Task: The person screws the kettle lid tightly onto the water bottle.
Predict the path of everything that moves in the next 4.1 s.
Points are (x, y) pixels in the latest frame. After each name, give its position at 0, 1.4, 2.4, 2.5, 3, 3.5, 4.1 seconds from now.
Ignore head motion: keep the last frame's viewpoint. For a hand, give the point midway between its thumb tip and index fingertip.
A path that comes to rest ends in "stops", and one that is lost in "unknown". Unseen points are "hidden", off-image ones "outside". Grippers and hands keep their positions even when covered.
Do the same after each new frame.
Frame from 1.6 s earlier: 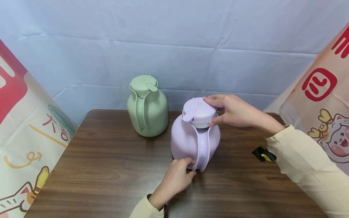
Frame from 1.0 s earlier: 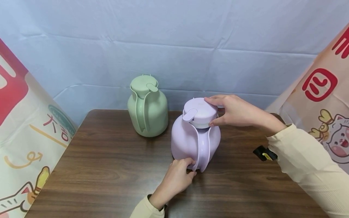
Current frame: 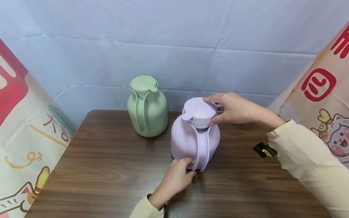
right hand: (210, 111) (216, 107) (217, 108) (218, 107) (215, 106) (217, 105) (214, 106)

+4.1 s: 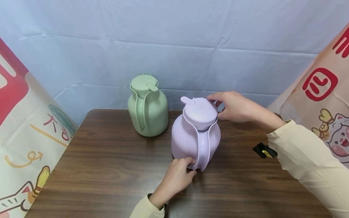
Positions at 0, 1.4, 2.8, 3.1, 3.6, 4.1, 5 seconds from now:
right hand: (215, 106) (218, 106) (220, 108) (221, 109) (227, 107) (225, 102) (221, 110)

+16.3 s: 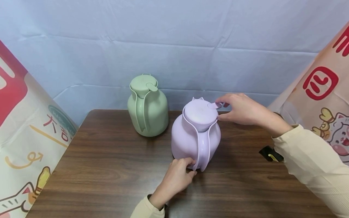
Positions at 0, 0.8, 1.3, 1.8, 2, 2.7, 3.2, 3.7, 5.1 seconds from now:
right hand: (219, 111) (223, 115) (224, 116) (225, 117) (225, 118) (225, 119) (223, 119) (222, 121) (219, 123)

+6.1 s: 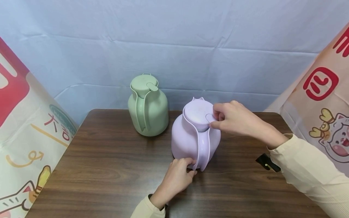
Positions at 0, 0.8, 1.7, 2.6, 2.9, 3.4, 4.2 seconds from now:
right hand: (218, 124) (219, 129) (223, 149) (218, 157) (216, 156) (213, 154) (213, 154)

